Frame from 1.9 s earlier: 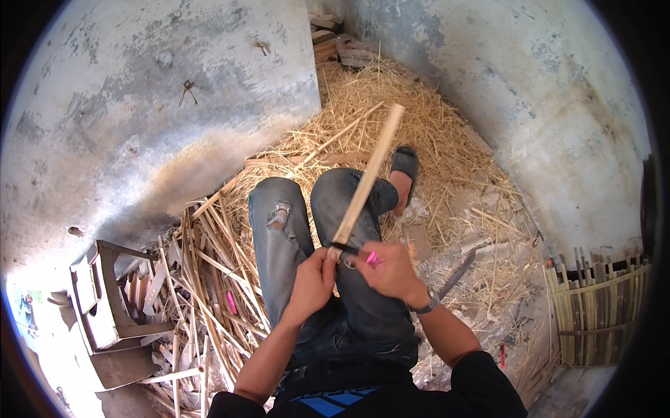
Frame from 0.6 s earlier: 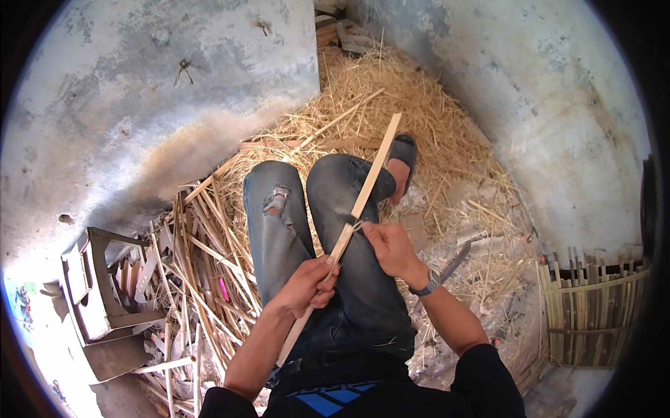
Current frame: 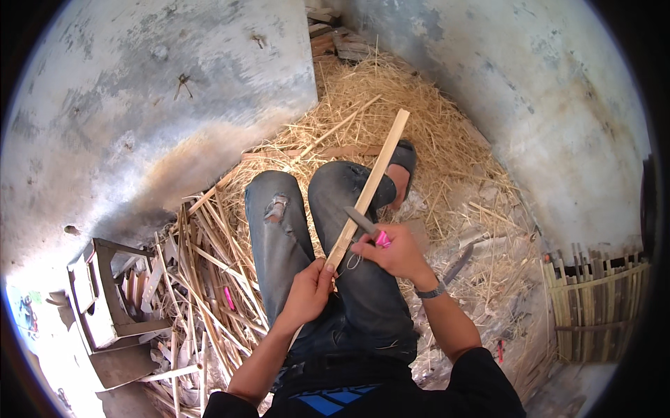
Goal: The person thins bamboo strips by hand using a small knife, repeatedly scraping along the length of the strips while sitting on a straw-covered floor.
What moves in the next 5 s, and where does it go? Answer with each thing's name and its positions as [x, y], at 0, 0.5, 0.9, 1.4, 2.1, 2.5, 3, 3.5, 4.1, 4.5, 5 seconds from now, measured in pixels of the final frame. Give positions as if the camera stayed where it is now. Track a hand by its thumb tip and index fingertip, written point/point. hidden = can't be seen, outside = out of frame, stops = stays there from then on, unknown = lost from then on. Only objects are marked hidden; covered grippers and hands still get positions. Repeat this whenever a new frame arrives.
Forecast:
flat bamboo strip: [349, 230] [363, 243] [344, 237] [275, 206] [341, 259] [344, 248] [340, 256] [347, 246] [344, 250] stops
small knife with pink handle: [372, 229] [386, 231] [394, 255] [490, 227] [373, 215] [390, 199] [385, 192] [391, 180] [387, 192] [386, 191] [373, 183]
left hand: [331, 265]/[334, 279] [339, 267]/[342, 282] [331, 254]/[341, 271] [268, 240]/[284, 257] [325, 269]/[326, 295] [325, 264]/[325, 290] [324, 271]/[326, 295] [329, 268]/[329, 292] [330, 271]/[331, 293] [329, 269]/[330, 291] [325, 266]/[328, 289]
right hand: [359, 243]/[366, 246] [363, 258]/[366, 259] [377, 281]/[386, 277] [483, 225]/[477, 229] [370, 208]/[370, 219] [391, 201]/[393, 219] [386, 195]/[391, 213] [396, 184]/[398, 205] [392, 193]/[398, 219] [392, 186]/[398, 215] [379, 179]/[381, 209]

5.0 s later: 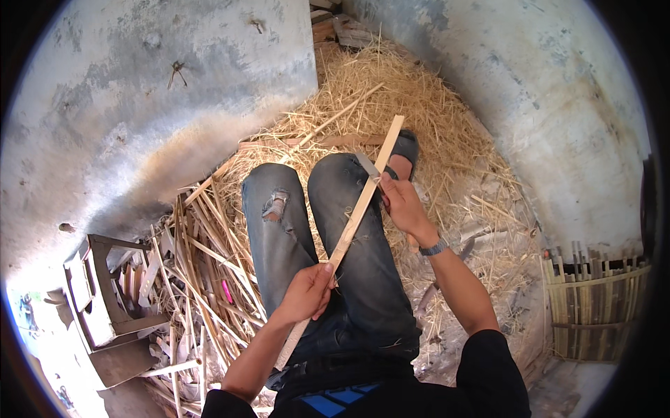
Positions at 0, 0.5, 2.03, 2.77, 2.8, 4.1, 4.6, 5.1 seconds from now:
flat bamboo strip: [343, 245] [346, 237] [345, 241] [339, 252] [336, 254] [335, 266] [337, 259] [330, 261]
small knife with pink handle: [378, 178] [370, 235] [387, 188] [374, 205] [380, 193] [420, 142] [374, 196] [386, 148]
left hand: [328, 265]/[331, 288] [331, 250]/[336, 277] [331, 259]/[336, 284] [320, 267]/[323, 295] [319, 269]/[322, 297] [315, 303]/[319, 319] [327, 288]/[325, 307] [320, 286]/[321, 304]
right hand: [385, 174]/[386, 205] [370, 228]/[384, 251] [364, 206]/[394, 185] [373, 209]/[388, 220] [377, 201]/[392, 214] [417, 139]/[421, 161] [370, 199]/[390, 205] [382, 147]/[395, 160]

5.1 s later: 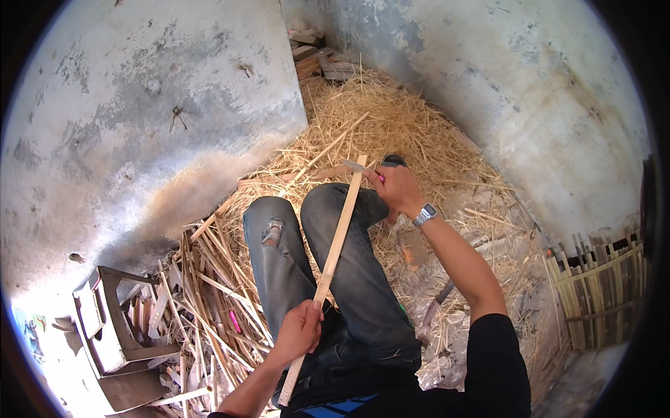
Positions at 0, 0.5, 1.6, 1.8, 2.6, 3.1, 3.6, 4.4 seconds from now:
small knife with pink handle: [370, 173] [416, 140] [421, 152] [394, 180] [384, 182] [391, 177] [369, 224] [375, 220]
left hand: [317, 303]/[320, 321] [306, 329]/[308, 346] [302, 339]/[302, 350] [306, 323]/[306, 333] [309, 315]/[307, 325] [309, 313]/[308, 325] [311, 311]/[311, 322] [315, 312]/[313, 322]
right hand: [365, 172]/[380, 183] [414, 140]/[417, 153] [418, 156]/[422, 172] [390, 182]/[394, 195] [388, 184]/[395, 201] [394, 177]/[400, 200] [372, 218]/[382, 233] [377, 218]/[389, 236]

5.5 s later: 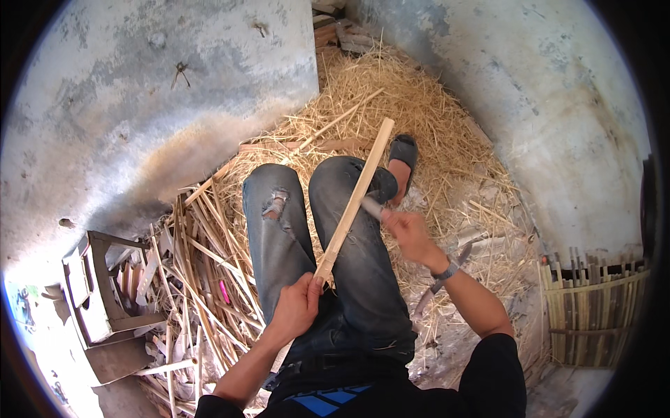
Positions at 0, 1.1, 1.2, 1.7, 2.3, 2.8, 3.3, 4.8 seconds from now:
flat bamboo strip: [334, 248] [335, 241] [337, 235] [336, 235] [338, 231] [341, 231] [340, 224] [324, 251]
small knife with pink handle: [381, 213] [365, 242] [362, 246] [369, 225] [369, 225] [385, 211] [358, 238] [365, 222]
left hand: [318, 278]/[317, 292] [324, 266]/[322, 280] [326, 260]/[325, 276] [327, 258]/[325, 274] [329, 252]/[328, 270] [330, 255]/[328, 270] [329, 254]/[326, 262] [310, 268]/[316, 291]
right hand: [384, 214]/[391, 232] [368, 237]/[376, 249] [367, 243]/[375, 254] [371, 227]/[379, 241] [371, 226]/[379, 241] [382, 218]/[392, 242] [348, 252]/[357, 249] [359, 227]/[381, 233]

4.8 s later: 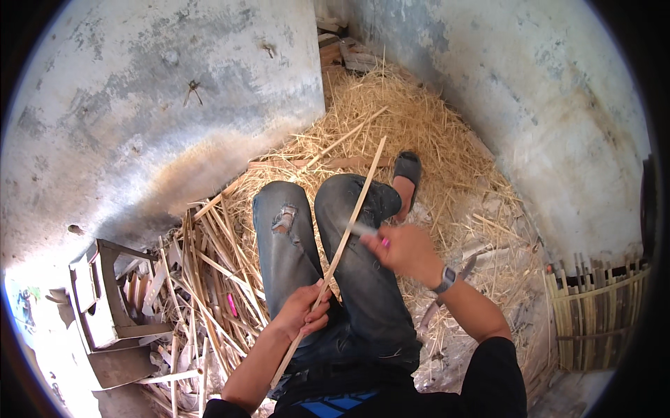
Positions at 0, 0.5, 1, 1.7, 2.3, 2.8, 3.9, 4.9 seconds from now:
flat bamboo strip: [334, 262] [337, 262] [330, 262] [326, 269] [331, 281] [331, 274] [333, 280] [338, 279]
small knife with pink handle: [373, 235] [361, 243] [362, 226] [373, 199] [388, 187] [360, 238] [377, 215] [386, 235]
left hand: [320, 278]/[325, 301] [322, 279]/[327, 301] [315, 282]/[313, 298] [307, 294]/[307, 314] [304, 311]/[310, 332] [308, 306]/[313, 326] [314, 315]/[315, 331] [321, 314]/[320, 324]
right hand: [367, 240]/[388, 245] [361, 243]/[382, 248] [352, 235]/[375, 240] [357, 208]/[379, 217] [382, 186]/[395, 203] [365, 235]/[389, 236] [383, 206]/[403, 208] [382, 241]/[403, 245]

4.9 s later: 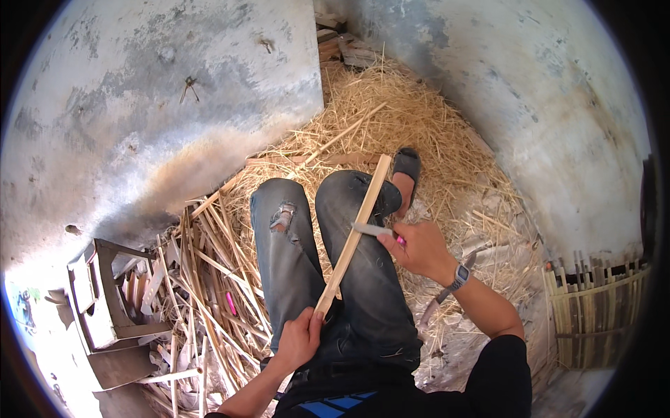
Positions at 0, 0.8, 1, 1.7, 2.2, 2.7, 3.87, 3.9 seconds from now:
flat bamboo strip: [336, 278] [330, 294] [333, 286] [330, 286] [325, 296] [325, 291] stops
small knife with pink handle: [384, 233] [418, 193] [398, 234] [388, 237] [436, 164] [389, 236] [406, 167] [406, 170]
left hand: [319, 314]/[318, 323] [314, 329]/[310, 337] [316, 325]/[311, 334] [313, 325]/[308, 334] [308, 333]/[306, 343] [306, 331]/[305, 341] stops
right hand: [380, 239]/[401, 242] [414, 199]/[430, 209] [396, 237]/[417, 241] [382, 245]/[407, 243] [426, 171]/[440, 183] [382, 244]/[406, 245] [393, 170]/[409, 190] [394, 174]/[407, 192]

